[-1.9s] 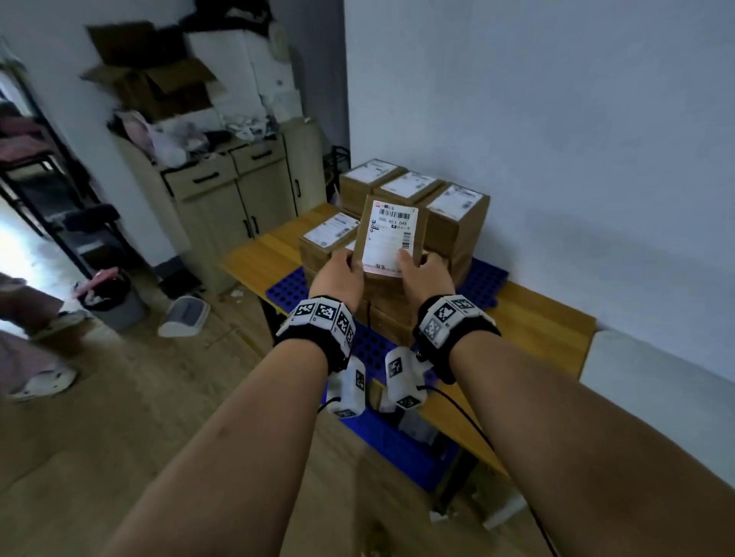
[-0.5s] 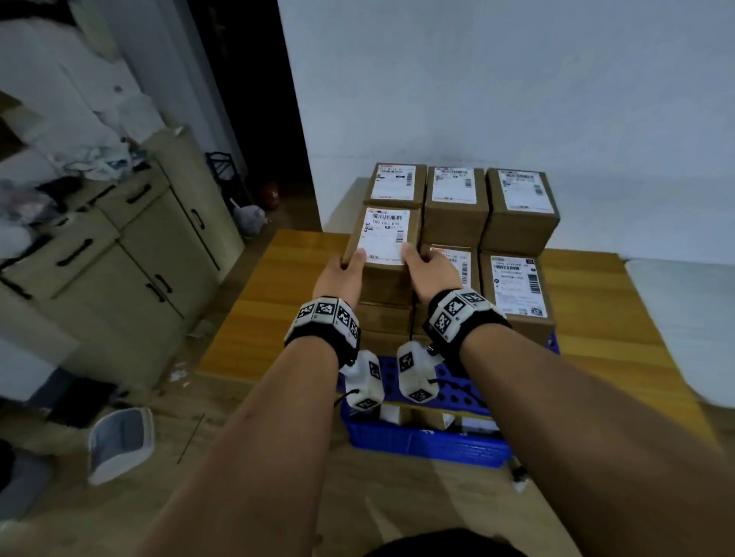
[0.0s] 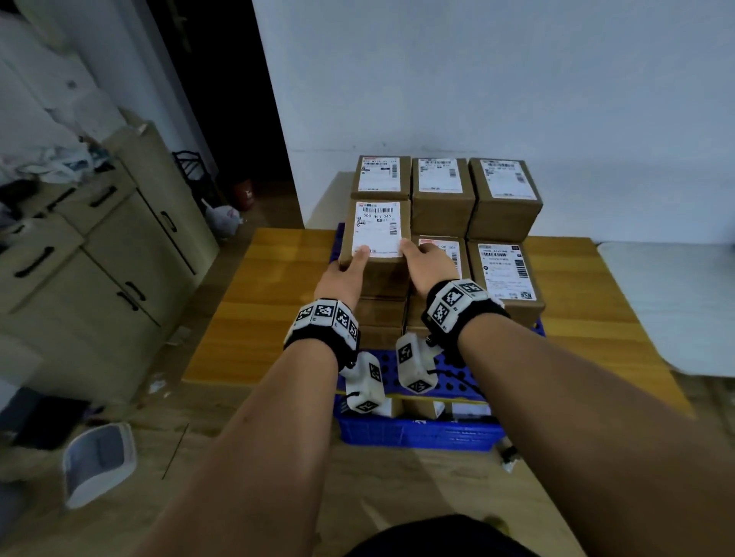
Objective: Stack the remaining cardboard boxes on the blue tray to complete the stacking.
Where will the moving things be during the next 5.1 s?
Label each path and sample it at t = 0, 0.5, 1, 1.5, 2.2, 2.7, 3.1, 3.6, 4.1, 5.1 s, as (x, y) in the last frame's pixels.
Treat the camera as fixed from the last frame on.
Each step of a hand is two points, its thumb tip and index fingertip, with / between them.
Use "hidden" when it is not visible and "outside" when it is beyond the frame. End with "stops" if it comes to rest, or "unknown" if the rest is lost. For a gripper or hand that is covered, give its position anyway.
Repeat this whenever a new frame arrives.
cardboard box with QR code label: hidden hidden outside outside outside outside outside outside outside (731, 262)
left hand: (365, 242)/(346, 263) (367, 241)/(334, 242) (494, 231)/(471, 194) (733, 291)/(715, 250) outside outside outside outside outside outside
right hand: (405, 237)/(412, 252) (410, 228)/(411, 252) (545, 246)/(562, 229) outside outside outside outside outside outside outside

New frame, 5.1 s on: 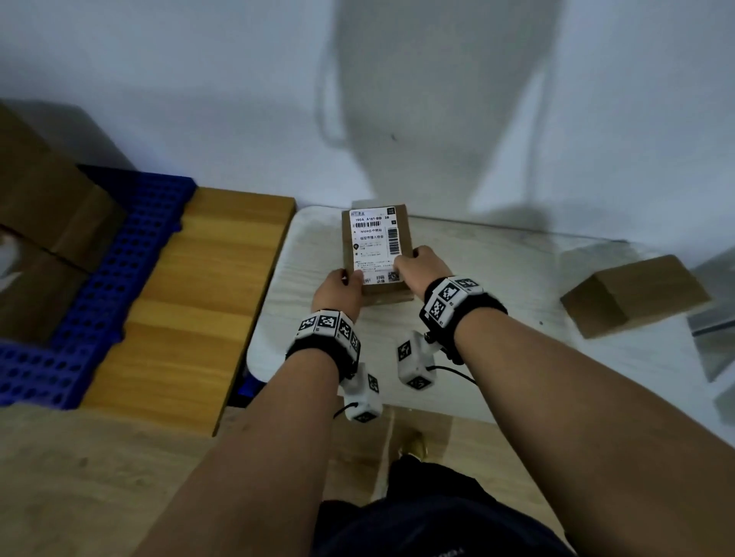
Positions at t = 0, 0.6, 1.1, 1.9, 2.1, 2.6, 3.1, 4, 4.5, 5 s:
cardboard box with QR code label: (378, 250) (110, 244) outside outside outside outside outside outside outside hidden
left hand: (357, 270)/(349, 274) outside/(6, 294) outside outside outside outside outside outside (60, 330)/(101, 294) (363, 401)/(400, 367)
right hand: (395, 262)/(403, 261) (85, 270)/(134, 260) outside outside outside outside outside outside (158, 371)/(213, 354) (448, 463)/(492, 455)

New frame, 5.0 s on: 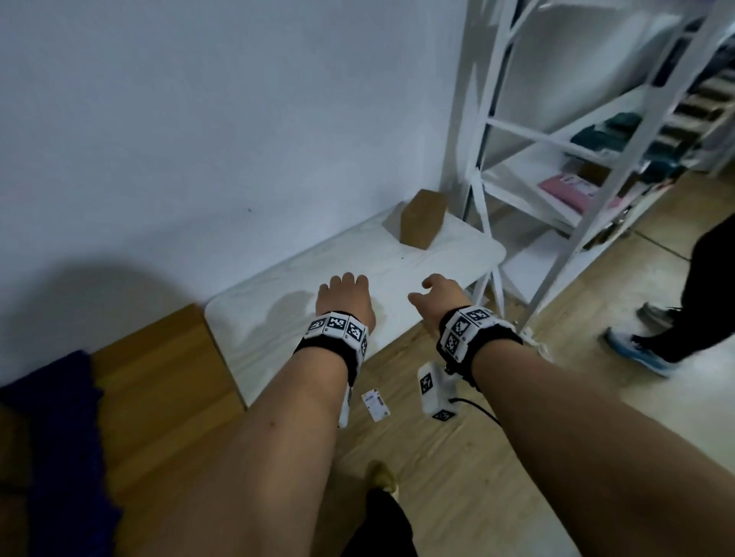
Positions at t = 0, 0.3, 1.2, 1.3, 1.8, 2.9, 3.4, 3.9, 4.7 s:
cardboard box with red-logo label: (423, 218) (423, 218) (420, 226) (419, 228) (403, 239) (388, 259) (378, 287) (365, 289) (203, 376)
left hand: (357, 303)/(358, 280) (392, 252)/(391, 241) (412, 210)/(404, 206) (413, 211)/(407, 211) (398, 218)/(395, 221) (388, 239)/(376, 240) (369, 256)/(361, 257) (366, 279)/(366, 290) (191, 407)/(188, 423)
right hand: (412, 294)/(425, 284) (443, 244)/(454, 239) (441, 194)/(447, 191) (438, 198)/(445, 195) (425, 211)/(425, 209) (417, 241)/(414, 238) (391, 243)/(390, 239) (387, 261)/(390, 265) (225, 363)/(241, 361)

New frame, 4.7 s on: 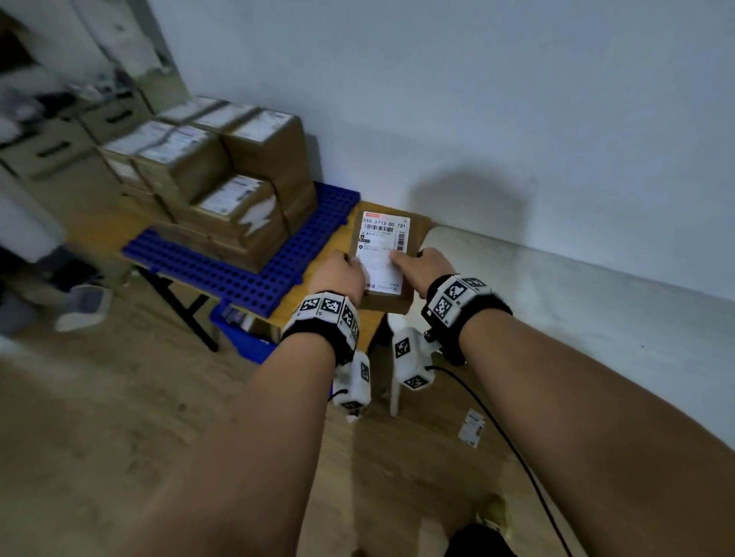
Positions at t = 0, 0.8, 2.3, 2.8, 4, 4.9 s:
cardboard box with red-logo label: (384, 256) (223, 165) (202, 161) (201, 161) (187, 160) (187, 160)
left hand: (356, 255)/(349, 263) (190, 174)/(189, 176) (171, 158)/(179, 151) (157, 148)/(165, 136) (136, 151)/(145, 137) (143, 224)/(134, 219)
right hand: (394, 251)/(404, 264) (234, 161)/(264, 174) (219, 162)/(239, 171) (209, 148)/(238, 146) (189, 167)/(220, 149) (206, 253)/(236, 258)

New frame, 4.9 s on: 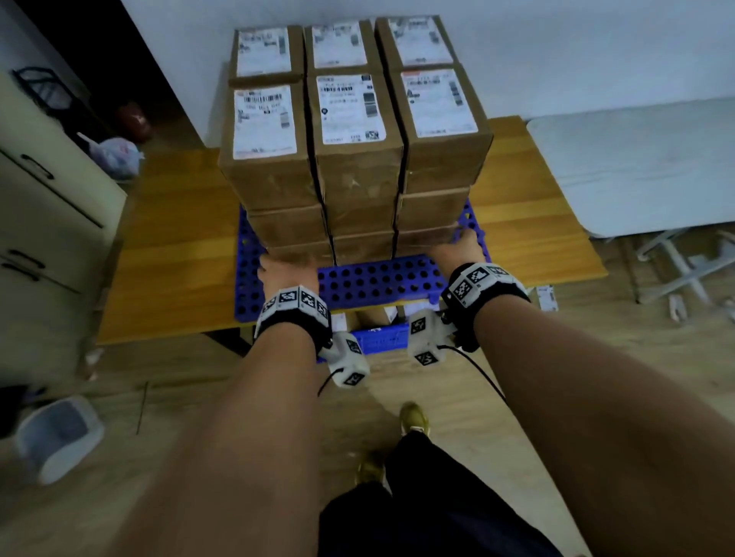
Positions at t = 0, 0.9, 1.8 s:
left hand: (310, 255)/(269, 258) (303, 249)/(269, 242) (301, 244)/(271, 240)
right hand: (433, 247)/(458, 236) (433, 236)/(445, 219) (427, 229)/(445, 214)

